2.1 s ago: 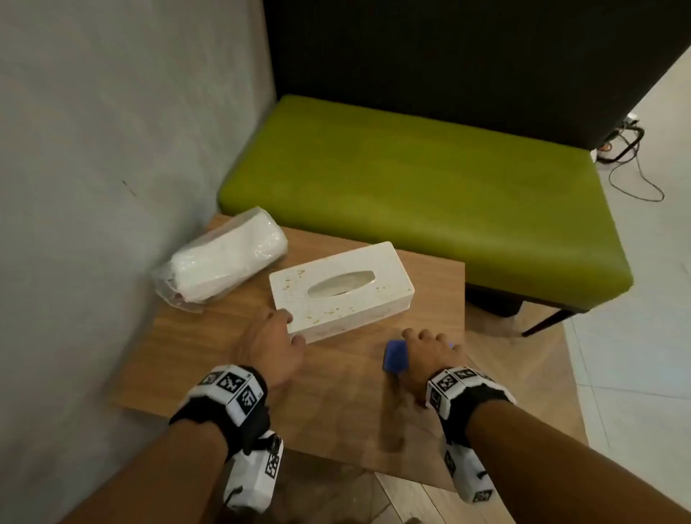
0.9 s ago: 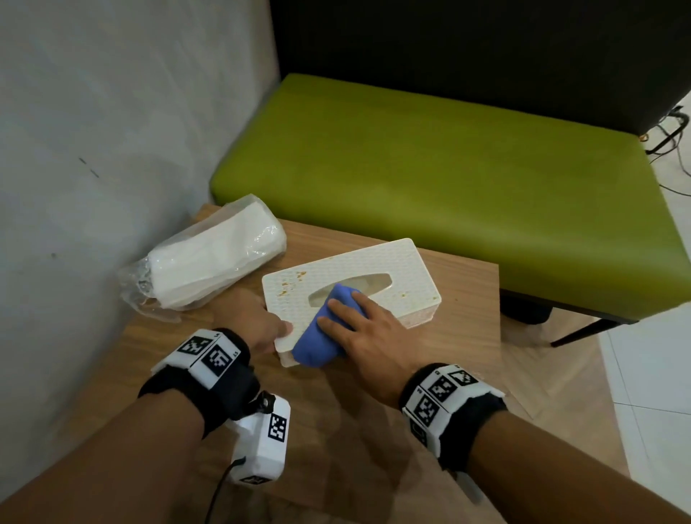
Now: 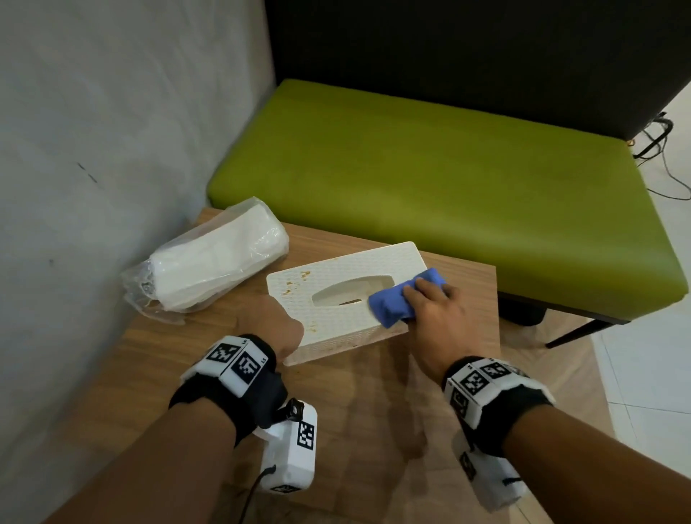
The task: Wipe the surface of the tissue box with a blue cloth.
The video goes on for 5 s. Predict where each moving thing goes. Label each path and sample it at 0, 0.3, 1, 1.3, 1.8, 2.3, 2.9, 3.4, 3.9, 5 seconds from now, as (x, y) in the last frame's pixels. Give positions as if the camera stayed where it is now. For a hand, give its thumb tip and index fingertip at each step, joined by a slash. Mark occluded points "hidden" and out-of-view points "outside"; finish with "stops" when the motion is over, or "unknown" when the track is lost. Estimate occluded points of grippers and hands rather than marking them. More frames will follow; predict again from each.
white plastic tissue box: (350, 298) (342, 300) (348, 300) (348, 302) (346, 301) (335, 310) (342, 302) (330, 297) (326, 304) (326, 312)
blue cloth: (402, 298) (400, 289) (323, 265) (289, 278) (311, 272) (351, 271) (379, 297) (331, 346) (339, 329) (316, 253)
left hand: (294, 323)/(286, 320) (305, 317)/(282, 312) (305, 315)/(283, 305) (304, 322)/(282, 312) (304, 319)/(286, 313) (312, 312)/(296, 264) (324, 305)/(297, 303) (317, 311)/(282, 302) (313, 319)/(276, 308) (320, 322)/(295, 281)
right hand: (412, 317)/(404, 290) (411, 308)/(405, 282) (342, 274)/(328, 253) (303, 282)/(290, 272) (321, 278)/(318, 271) (370, 281)/(357, 276) (392, 318)/(381, 303) (351, 379)/(333, 346) (358, 345)/(340, 320) (324, 260)/(312, 256)

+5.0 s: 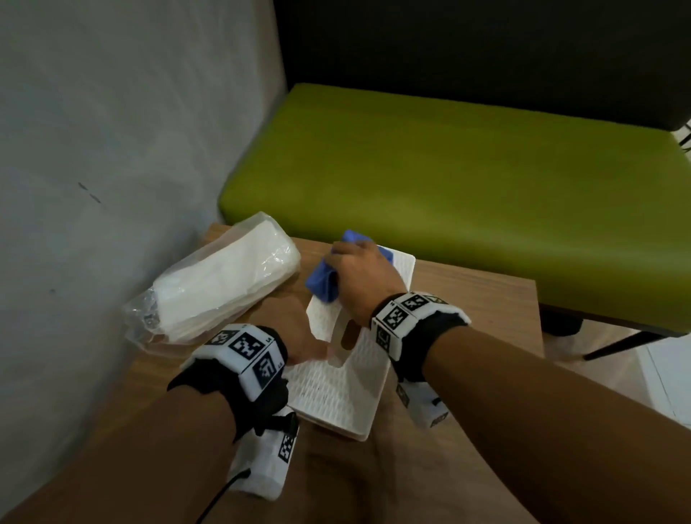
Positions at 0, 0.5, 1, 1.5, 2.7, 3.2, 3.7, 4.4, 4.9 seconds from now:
white plastic tissue box: (349, 337) (361, 327) (347, 324) (334, 302) (350, 301) (346, 302) (347, 301) (336, 236) (349, 250)
white partition plate with holes: hidden hidden hidden hidden (351, 335) (348, 333) (353, 333) (348, 281) (353, 290)
blue cloth: (335, 270) (392, 256) (395, 254) (338, 252) (370, 241) (373, 252) (400, 249) (387, 170) (409, 172)
left hand: (343, 350)/(313, 301) (400, 366)/(357, 309) (365, 349)/(327, 288) (340, 301)/(335, 281) (310, 339)/(289, 281) (305, 342)/(289, 281) (298, 363)/(281, 290) (334, 241)/(309, 173) (334, 293)/(312, 207)
right hand: (344, 278)/(331, 273) (412, 256)/(407, 245) (412, 248)/(409, 233) (356, 242)/(349, 233) (357, 235)/(375, 254) (387, 255)/(388, 259) (416, 245)/(417, 237) (365, 153)/(368, 182) (415, 182)/(397, 177)

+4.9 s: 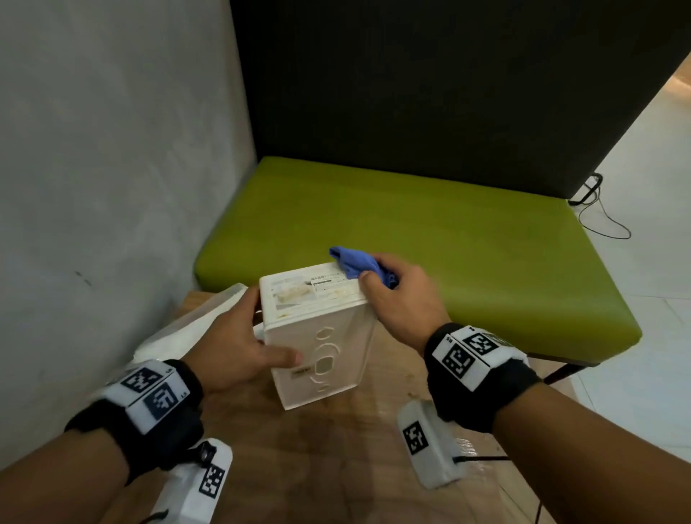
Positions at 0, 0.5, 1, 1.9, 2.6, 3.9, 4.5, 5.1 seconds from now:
white plastic tissue box: (318, 327) (303, 336) (303, 336) (319, 372) (325, 370) (325, 368) (322, 359) (321, 375)
white partition plate with holes: (323, 360) (311, 364) (311, 366) (320, 398) (329, 399) (328, 397) (329, 391) (325, 389)
blue cloth: (362, 266) (298, 269) (332, 271) (332, 334) (332, 339) (312, 332) (336, 324) (385, 319)
left hand: (308, 365)/(288, 290) (310, 343)/(294, 290) (321, 342)/(310, 291) (306, 398)/(291, 359) (272, 411)/(263, 369) (287, 407)/(269, 346) (291, 393)/(277, 331) (266, 360)/(268, 351)
right hand: (366, 274)/(353, 268) (303, 276)/(298, 259) (303, 279)/(328, 256) (338, 338)/(338, 332) (341, 344)/(330, 338) (328, 331)/(318, 321) (345, 322)/(337, 314) (390, 316)/(394, 307)

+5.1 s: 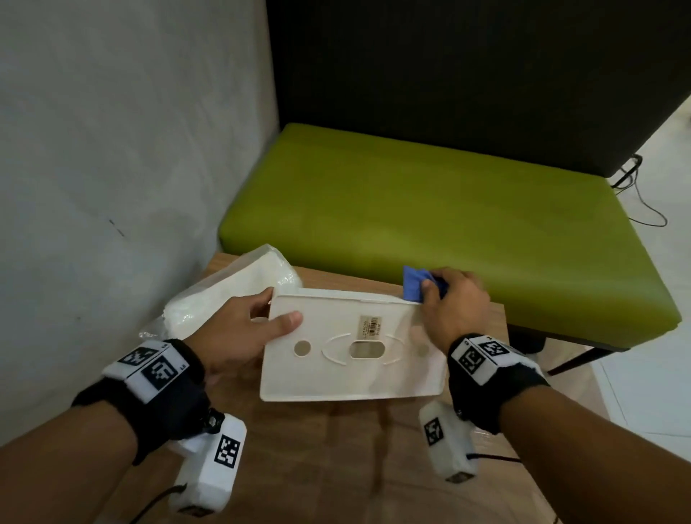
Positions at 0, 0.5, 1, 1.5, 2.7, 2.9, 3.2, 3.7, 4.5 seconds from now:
white plastic tissue box: (354, 335) (362, 347) (371, 328) (365, 327) (315, 297) (313, 294) (309, 302) (312, 303) (325, 299)
white partition plate with holes: (358, 349) (365, 348) (374, 329) (373, 332) (320, 333) (317, 332) (322, 332) (323, 335) (334, 329)
blue cloth: (420, 284) (365, 293) (333, 267) (378, 266) (374, 282) (360, 248) (327, 226) (334, 236) (397, 242)
left hand: (300, 315)/(302, 307) (295, 304)/(303, 323) (314, 278)/(310, 300) (326, 284)/(311, 282) (322, 303)/(334, 218) (320, 307)/(280, 201) (310, 324)/(271, 253) (312, 321)/(280, 261) (336, 299)/(297, 237)
right hand: (426, 280)/(429, 273) (375, 303)/(372, 290) (340, 270)/(338, 258) (385, 263)/(381, 259) (372, 251)/(368, 264) (355, 221)/(363, 237) (328, 221)/(332, 220) (337, 238)/(339, 235) (406, 230)/(401, 239)

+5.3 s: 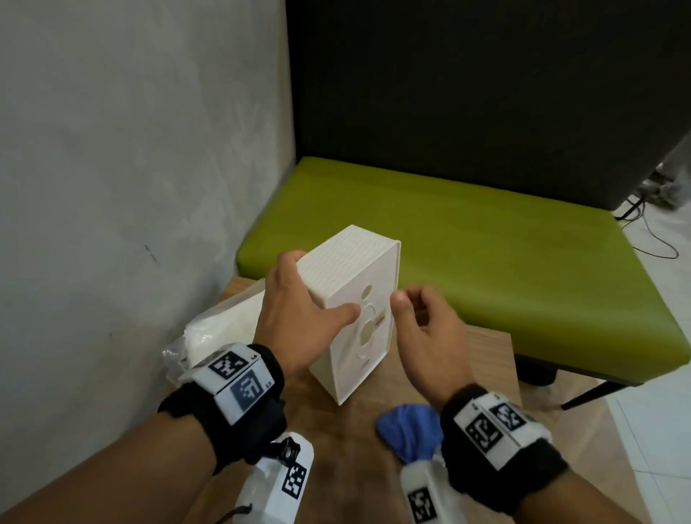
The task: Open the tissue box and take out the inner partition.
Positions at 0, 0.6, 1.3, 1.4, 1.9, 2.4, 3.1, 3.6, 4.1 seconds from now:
white plastic tissue box: (345, 306) (342, 321) (345, 329) (337, 328) (334, 339) (333, 328) (330, 331) (343, 336) (339, 333)
white partition plate with holes: (368, 326) (371, 331) (368, 313) (362, 314) (358, 327) (357, 320) (354, 325) (364, 322) (356, 322)
left hand: (358, 308)/(309, 254) (364, 364)/(334, 245) (342, 370)/(346, 242) (335, 365)/(334, 241) (324, 380)/(334, 251) (369, 382)/(335, 237) (356, 383)/(335, 252) (370, 391)/(345, 259) (369, 386)/(330, 260)
right hand: (395, 294)/(392, 307) (354, 295)/(361, 305) (329, 308)/(363, 318) (331, 321)/(357, 317) (312, 351)/(337, 338) (337, 283)/(328, 306) (339, 277)/(324, 305) (339, 279)/(328, 310) (343, 273)/(329, 302)

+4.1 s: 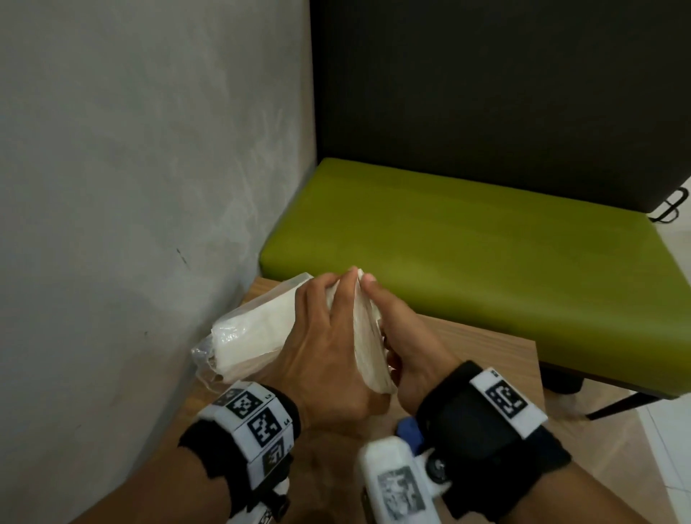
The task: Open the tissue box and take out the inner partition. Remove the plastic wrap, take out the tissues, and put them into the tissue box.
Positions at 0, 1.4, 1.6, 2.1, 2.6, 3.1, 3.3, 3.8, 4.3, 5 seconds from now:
white plastic tissue box: (362, 338) (326, 332) (339, 339) (362, 361) (371, 387) (367, 393) stops
white partition plate with holes: (379, 327) (392, 304) (419, 312) (470, 349) (465, 397) (455, 386) stops
plastic-wrapped tissue pack: (260, 327) (260, 327) (260, 327) (260, 327) (260, 327) (260, 327) (268, 316) (269, 312) (272, 277) (316, 310)
left hand: (393, 393)/(356, 267) (373, 370)/(317, 310) (384, 378)/(321, 322) (401, 433)/(323, 375) (409, 519)/(327, 421) (299, 348)/(281, 346) (285, 343)/(266, 315) (266, 338)/(265, 316) (267, 272)/(278, 289) (275, 296)/(283, 289)
right hand: (368, 281)/(355, 310) (409, 338)/(422, 311) (461, 332)/(482, 313) (476, 389)/(543, 384) (440, 452)/(483, 465) (394, 359)/(398, 363) (366, 322)/(366, 329) (332, 313)/(336, 318) (273, 334)/(289, 285) (374, 296)/(352, 295)

